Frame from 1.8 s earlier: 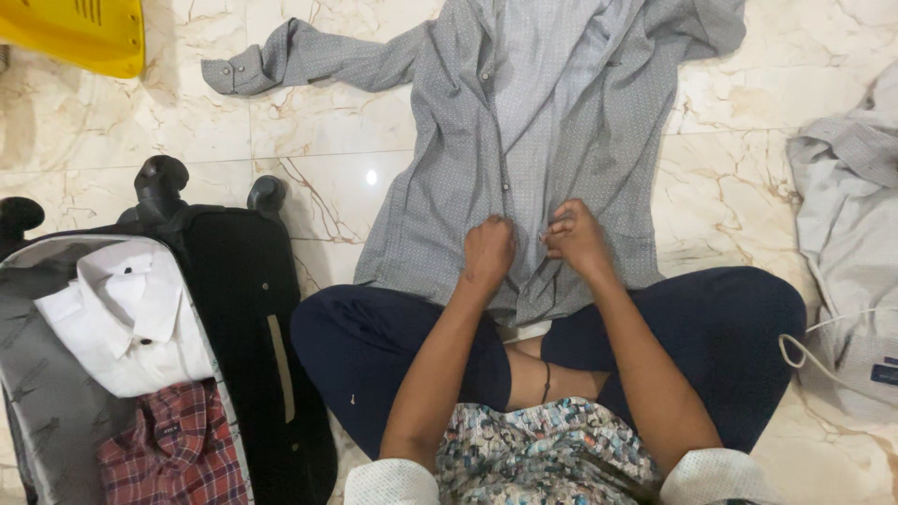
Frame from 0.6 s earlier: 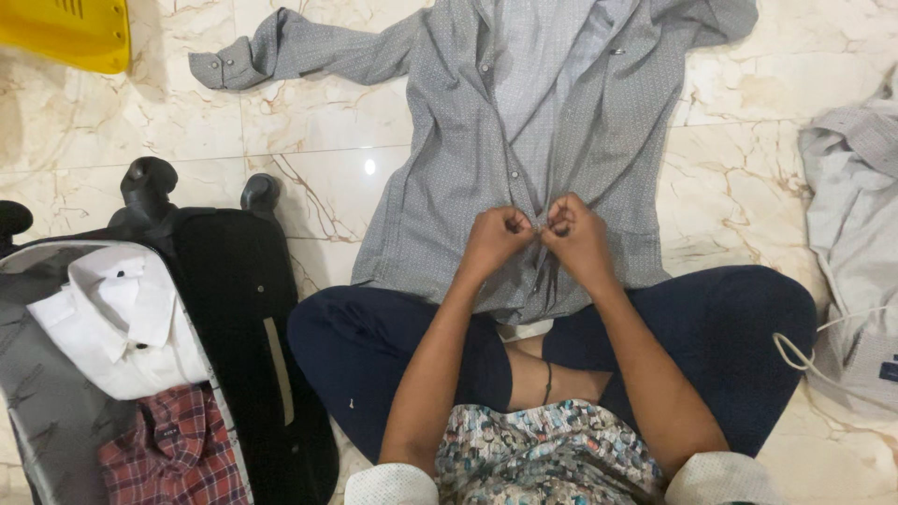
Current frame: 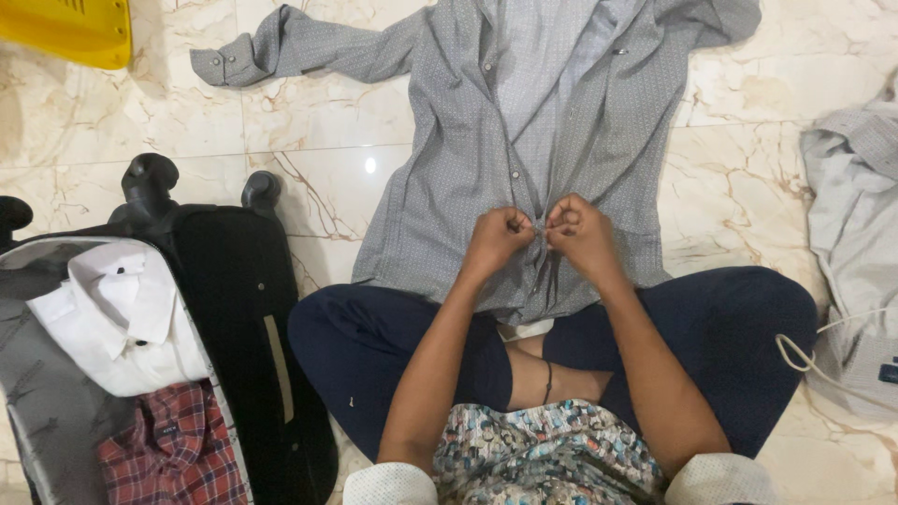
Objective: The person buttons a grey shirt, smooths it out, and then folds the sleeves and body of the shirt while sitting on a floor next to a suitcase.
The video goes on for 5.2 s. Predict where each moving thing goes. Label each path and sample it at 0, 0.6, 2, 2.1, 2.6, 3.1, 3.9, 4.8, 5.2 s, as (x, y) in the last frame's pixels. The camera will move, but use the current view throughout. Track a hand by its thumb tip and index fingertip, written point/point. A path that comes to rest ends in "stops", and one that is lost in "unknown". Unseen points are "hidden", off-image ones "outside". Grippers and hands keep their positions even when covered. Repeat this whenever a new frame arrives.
left hand: (530, 232)/(526, 230) (530, 230)/(529, 228) (527, 234)/(529, 225) (527, 234)/(529, 225) (524, 231)/(528, 228) (524, 231)/(530, 228) (522, 226)/(521, 222) (507, 255)/(508, 235) (459, 234)/(451, 224)
right hand: (546, 230)/(552, 219) (541, 227)/(548, 219) (539, 229)/(549, 213) (539, 228)/(550, 212) (539, 230)/(548, 211) (534, 237)/(543, 216) (540, 231)/(550, 223) (557, 259)/(555, 243) (628, 221)/(628, 209)

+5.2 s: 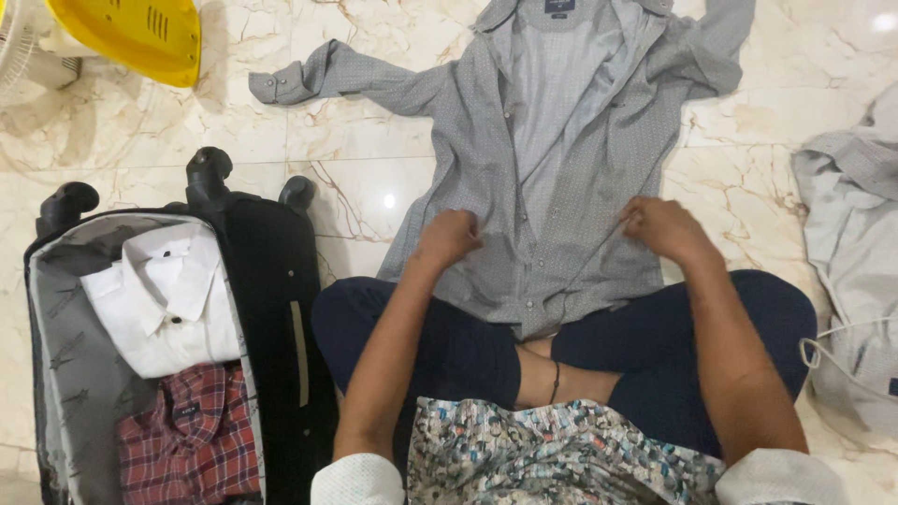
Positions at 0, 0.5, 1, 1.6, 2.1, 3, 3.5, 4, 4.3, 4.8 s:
grey patterned button-up shirt: (547, 161) (541, 155) (538, 154) (543, 141) (545, 147) (572, 189) (544, 146) outside (586, 67) (577, 93)
left hand: (474, 244)/(467, 236) (431, 192)/(419, 190) (416, 186)/(406, 180) (369, 152)/(363, 163) (416, 228)/(379, 211) (304, 231)/(285, 202) (338, 83)/(350, 71) outside (367, 175)/(378, 164) (392, 253)/(406, 234)
right hand: (627, 234)/(627, 224) (639, 174)/(650, 181) (647, 162)/(656, 149) (736, 127)/(762, 116) (652, 221)/(689, 184) (835, 189)/(826, 185) (771, 30)/(758, 29) (887, 15)/(879, 7) (804, 153)/(799, 145) (707, 248)/(695, 234)

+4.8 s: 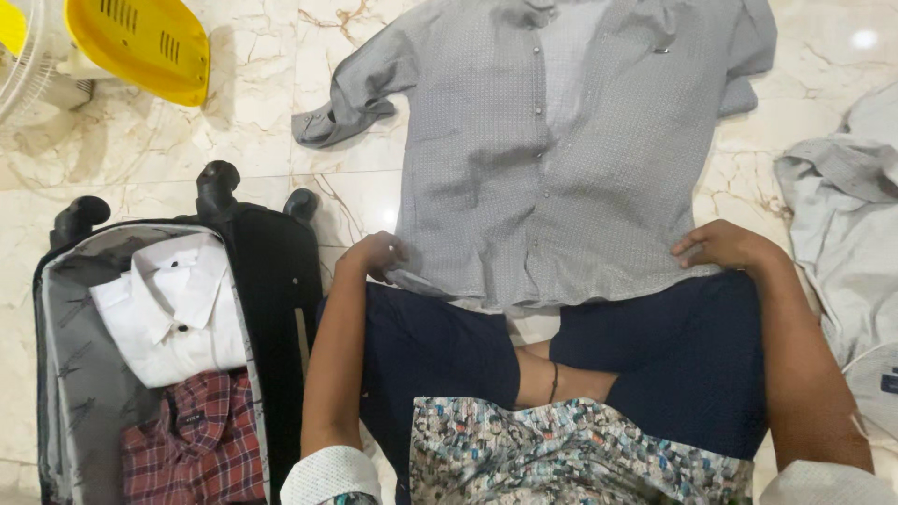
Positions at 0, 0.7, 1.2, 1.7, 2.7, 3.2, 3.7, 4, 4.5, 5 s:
grey patterned button-up shirt: (554, 126) (546, 134) (545, 142) (551, 143) (539, 177) (537, 173) (534, 168) (531, 172) (538, 173) (540, 173)
left hand: (387, 277)/(401, 259) (409, 198)/(391, 198) (413, 192)/(400, 198) (381, 181)/(379, 184) (393, 258)/(391, 267) (472, 226)/(467, 222) (512, 226)/(514, 224) (510, 225)/(511, 224) (517, 237)/(513, 232) (523, 238)/(525, 229)
right hand: (687, 266)/(675, 254) (679, 187)/(694, 189) (665, 193)/(685, 191) (690, 178)/(716, 173) (681, 266)/(681, 247) (580, 236)/(570, 215) (547, 225)/(542, 222) (548, 229)/(550, 222) (563, 230)/(569, 221) (548, 237)/(561, 213)

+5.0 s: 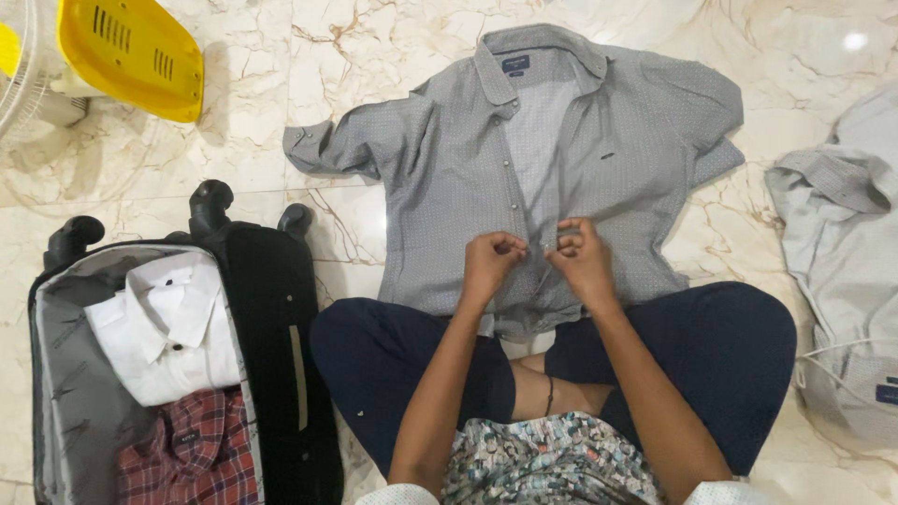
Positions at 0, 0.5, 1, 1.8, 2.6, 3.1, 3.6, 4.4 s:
grey patterned button-up shirt: (536, 189) (532, 190) (526, 191) (527, 193) (527, 196) (528, 218) stops
left hand: (520, 255)/(521, 247) (526, 256)/(526, 252) (524, 258)/(525, 255) (530, 259)/(526, 257) (523, 271)/(521, 271) (524, 330)/(515, 319) (523, 269)/(521, 266) (525, 264)/(528, 259)
right hand: (546, 255)/(559, 229) (536, 258)/(547, 224) (542, 258)/(544, 234) (535, 264)/(542, 243) (541, 270)/(549, 256) (530, 272)/(548, 272) (547, 274)/(547, 269) (546, 259)/(551, 258)

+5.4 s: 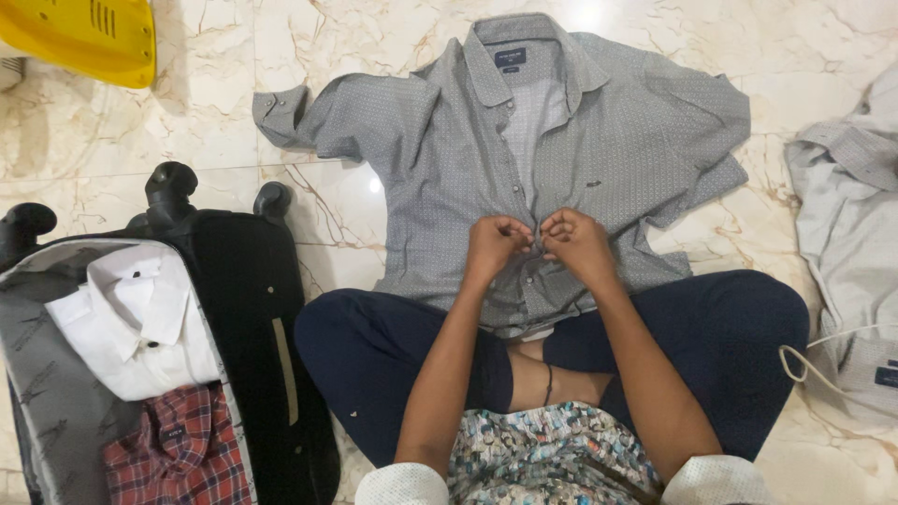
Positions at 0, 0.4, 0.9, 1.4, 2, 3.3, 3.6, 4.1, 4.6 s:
grey patterned button-up shirt: (529, 185) (529, 184) (530, 185) (529, 185) (528, 187) (521, 187) (524, 208) stops
left hand: (527, 235)/(528, 232) (527, 236)/(530, 233) (526, 235)/(528, 234) (527, 238)/(530, 235) (527, 238)/(529, 235) (510, 236)/(513, 217) (510, 269)/(509, 266) (516, 234)/(510, 224) (513, 234)/(513, 228)
right hand: (543, 239)/(543, 229) (542, 236)/(545, 226) (538, 238)/(545, 225) (543, 240)/(547, 221) (542, 243)/(547, 221) (535, 245)/(531, 218) (539, 262)/(542, 255) (527, 246)/(531, 220) (536, 231)/(541, 227)

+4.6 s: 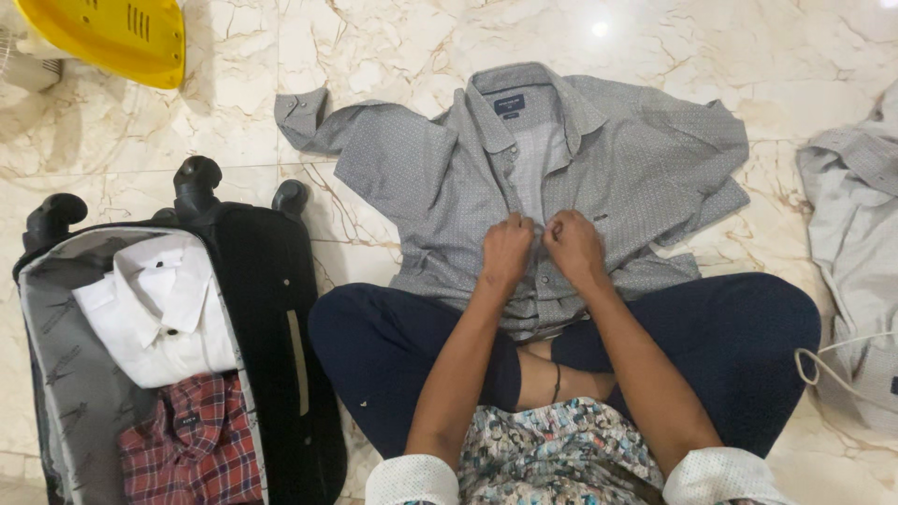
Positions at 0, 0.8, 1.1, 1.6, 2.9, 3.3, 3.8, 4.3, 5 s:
left hand: (524, 235)/(524, 229) (529, 223)/(531, 220) (530, 224)/(531, 218) (533, 226)/(534, 221) (528, 229)/(526, 226) (526, 230)/(525, 224) (525, 233)/(520, 221) (465, 262)/(449, 193) (448, 268)/(420, 180)
right hand: (547, 232)/(552, 228) (563, 219)/(563, 214) (567, 233)/(570, 234) (543, 227)/(550, 217) (538, 231)/(538, 229) (543, 233)/(541, 231) (546, 232)/(548, 228) (610, 246)/(617, 173) (611, 241)/(630, 150)

